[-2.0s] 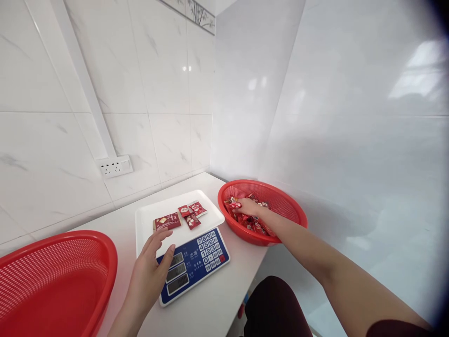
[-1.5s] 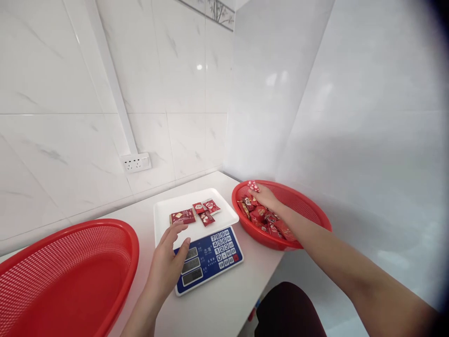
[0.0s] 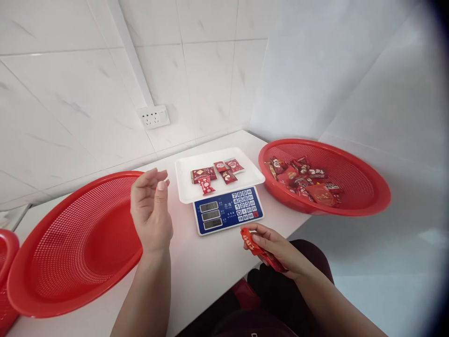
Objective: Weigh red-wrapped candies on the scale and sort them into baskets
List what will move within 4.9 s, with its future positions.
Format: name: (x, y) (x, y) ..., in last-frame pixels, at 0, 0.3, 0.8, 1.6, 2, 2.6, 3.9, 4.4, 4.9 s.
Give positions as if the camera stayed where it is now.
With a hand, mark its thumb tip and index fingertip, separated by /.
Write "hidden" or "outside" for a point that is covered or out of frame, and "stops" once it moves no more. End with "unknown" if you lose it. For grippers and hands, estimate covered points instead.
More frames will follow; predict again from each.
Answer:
small orange-red candy: (249, 241) (248, 242) (241, 238) (243, 240) (244, 241) (243, 239) (245, 241) (246, 255) (233, 251)
shiny red candy with gold label: (272, 261) (271, 261) (260, 248) (262, 251) (261, 251) (260, 249) (264, 252) (268, 263) (256, 253)
left hand: (164, 183)/(159, 170) (167, 184)/(162, 170) (201, 185)/(201, 176) (245, 174)/(236, 161) (235, 161)/(227, 151) (225, 172)/(219, 163) (246, 192)/(245, 183) (253, 258)/(251, 253) (232, 245)/(230, 243)
right hand: (250, 234)/(242, 230) (250, 235)/(242, 232) (246, 231)/(235, 231) (247, 233)/(235, 231) (247, 233)/(235, 231) (247, 233)/(235, 231) (250, 236)/(235, 231) (256, 249)/(232, 239) (245, 231)/(235, 231)

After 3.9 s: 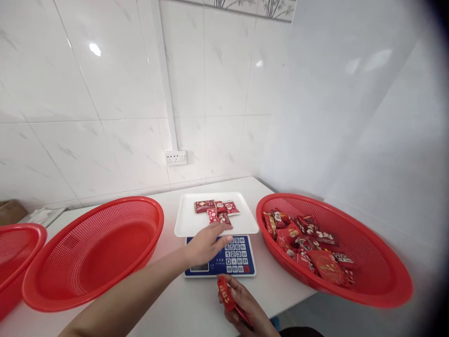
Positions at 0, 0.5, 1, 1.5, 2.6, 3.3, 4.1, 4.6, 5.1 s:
large dark red rectangular packet with cream back: (205, 206) (205, 206) (205, 206) (205, 206) (205, 206) (202, 206) (124, 236) stops
small red packet with white emblem and edge: (232, 208) (232, 208) (232, 208) (232, 208) (232, 208) (232, 208) (232, 208) (227, 205) (216, 206)
dark red candy with white characters: (224, 219) (224, 219) (224, 219) (224, 219) (224, 219) (224, 219) (224, 219) (219, 214) (192, 228)
red and white polka-dot candy: (213, 215) (213, 215) (213, 215) (213, 215) (204, 207) (111, 274) stops
small orange-red candy: (224, 293) (219, 307) (208, 299) (199, 312) (186, 298) (185, 293) (184, 289) (186, 292) (185, 292)
shiny red candy with gold label: (241, 314) (242, 328) (235, 314) (208, 286) (205, 278) (204, 275) (201, 271) (203, 274) (203, 274)
left hand: (231, 237)/(234, 228) (224, 312)/(225, 306) (209, 291)/(207, 289) (211, 280)/(220, 288) (202, 269)/(211, 272) (200, 265)/(210, 268) (198, 261)/(207, 263) (200, 263)/(210, 266) (200, 265)/(209, 267)
right hand: (229, 287)/(218, 278) (230, 303)/(212, 286) (226, 280)/(218, 279) (206, 263)/(197, 258) (196, 209)/(197, 205) (206, 209)/(199, 202) (191, 191)/(192, 185) (220, 217)/(218, 210) (214, 208)/(214, 206)

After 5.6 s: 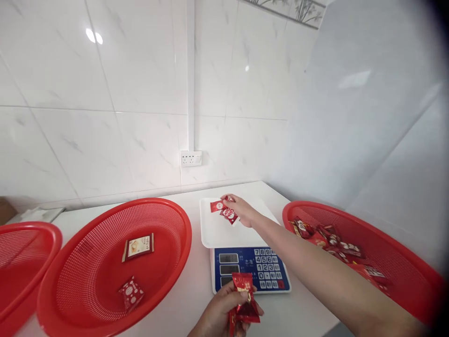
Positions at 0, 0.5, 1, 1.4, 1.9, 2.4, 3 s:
small red packet with white emblem and edge: (229, 214) (146, 254) stops
small red candy with round logo: (217, 206) (132, 265) stops
dark red candy with white characters: (183, 254) (149, 271) stops
small orange-red candy: (232, 321) (231, 321) outside outside outside (241, 317) (252, 316)
shiny red candy with gold label: (246, 297) (243, 292) (267, 336) (279, 324) (268, 320) (256, 233) (231, 223)
left hand: (246, 288)/(252, 288) (244, 286)/(251, 285) outside (279, 328)/outside (266, 308)/(270, 329) (247, 282)/(251, 304) (247, 283)/(250, 294)
right hand: (223, 199)/(219, 197) (188, 209)/(188, 193) (266, 319)/(268, 325) (286, 306)/(295, 327) (277, 306)/(279, 328) (273, 244)/(269, 260) (252, 306)/(241, 289)

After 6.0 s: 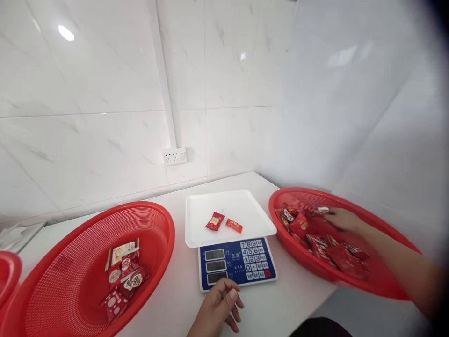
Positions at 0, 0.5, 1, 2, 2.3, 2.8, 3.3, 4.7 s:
dark red candy with white characters: hidden hidden hidden hidden hidden (221, 282) (220, 281) (213, 273)
bunch of dark red candies: hidden hidden (322, 218) (229, 326) (226, 327) (226, 324) (222, 318) (211, 315)
left hand: (236, 288)/(240, 293) (239, 290)/(243, 294) (236, 287)/(241, 293) (223, 279)/(245, 298) (233, 289)/(238, 294) (229, 285)/(234, 284) (225, 282)/(234, 286) (219, 278)/(227, 278)

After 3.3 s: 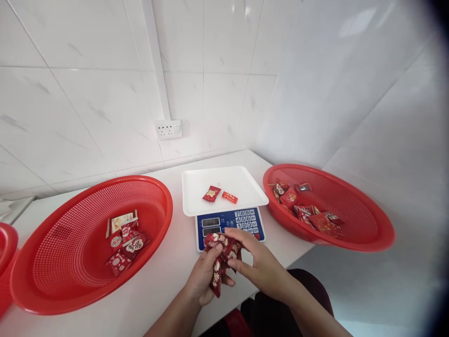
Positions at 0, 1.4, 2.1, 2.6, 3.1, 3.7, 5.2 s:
small orange-red candy: hidden (248, 199) (248, 199) (247, 198) (265, 186) hidden hidden
dark red candy with white characters: hidden (224, 247) (243, 215) (229, 188) stops
dark red candy with white characters: (216, 241) (210, 234) (210, 233) (217, 237) (219, 238) (226, 245) (237, 202)
bunch of dark red candies: (218, 267) (209, 265) (211, 264) (215, 268) (215, 270) (222, 278) (250, 262)
left hand: (221, 241)/(229, 244) (216, 237)/(223, 238) (217, 236)/(219, 230) (222, 241)/(225, 237) (223, 243)/(225, 239) (234, 251)/(232, 249) (257, 266)/(249, 273)
right hand: (230, 258)/(224, 231) (229, 238)/(222, 226) (247, 206)/(249, 213) (246, 200)/(242, 191) (264, 188)/(258, 184) (234, 248)/(232, 252) (251, 254)/(249, 262)

